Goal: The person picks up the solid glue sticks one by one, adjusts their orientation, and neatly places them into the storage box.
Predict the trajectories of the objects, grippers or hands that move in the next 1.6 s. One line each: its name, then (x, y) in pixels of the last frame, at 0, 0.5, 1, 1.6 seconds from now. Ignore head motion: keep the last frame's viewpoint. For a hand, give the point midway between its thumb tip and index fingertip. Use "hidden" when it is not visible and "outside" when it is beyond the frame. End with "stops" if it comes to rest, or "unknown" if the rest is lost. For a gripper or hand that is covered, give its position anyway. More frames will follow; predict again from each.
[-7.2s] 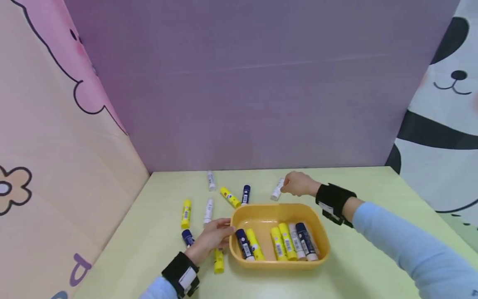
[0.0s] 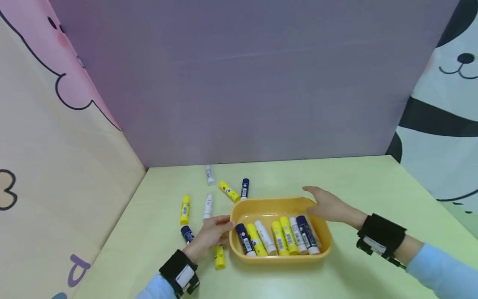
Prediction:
right hand: (305, 200) (315, 215) (316, 222) (320, 224)

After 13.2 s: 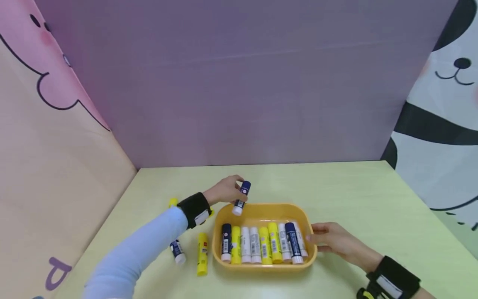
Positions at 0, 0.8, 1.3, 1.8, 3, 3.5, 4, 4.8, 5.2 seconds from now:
navy blue glue stick: (241, 198) (237, 229) (238, 237) stops
yellow glue stick: (173, 203) (167, 215) (153, 219) (153, 219) (124, 215) (135, 212) (141, 209) (147, 207) (147, 207)
white glue stick: hidden (175, 214) (164, 217) (164, 217) (164, 217) (146, 217) (151, 216) stops
yellow glue stick: (206, 210) (192, 212) (186, 218) (176, 223) (166, 232) (166, 232) (166, 232) (172, 227) (172, 227)
navy blue glue stick: (177, 251) (177, 251) (177, 251) (177, 251) (177, 251) (155, 262) (143, 270) (139, 277) (140, 274)
left hand: (247, 190) (244, 219) (245, 230) (243, 225) (126, 217) (137, 212) (143, 210) (148, 208) (149, 207)

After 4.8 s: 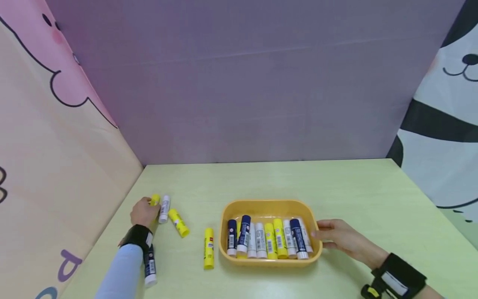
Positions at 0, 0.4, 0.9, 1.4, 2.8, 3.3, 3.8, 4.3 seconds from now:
yellow glue stick: (154, 203) (154, 202) (154, 202) (152, 203) (197, 198) (226, 219) (236, 230) (236, 231)
left hand: (155, 204) (156, 203) (155, 204) (153, 203) (200, 188) (232, 207) (244, 217) (242, 223)

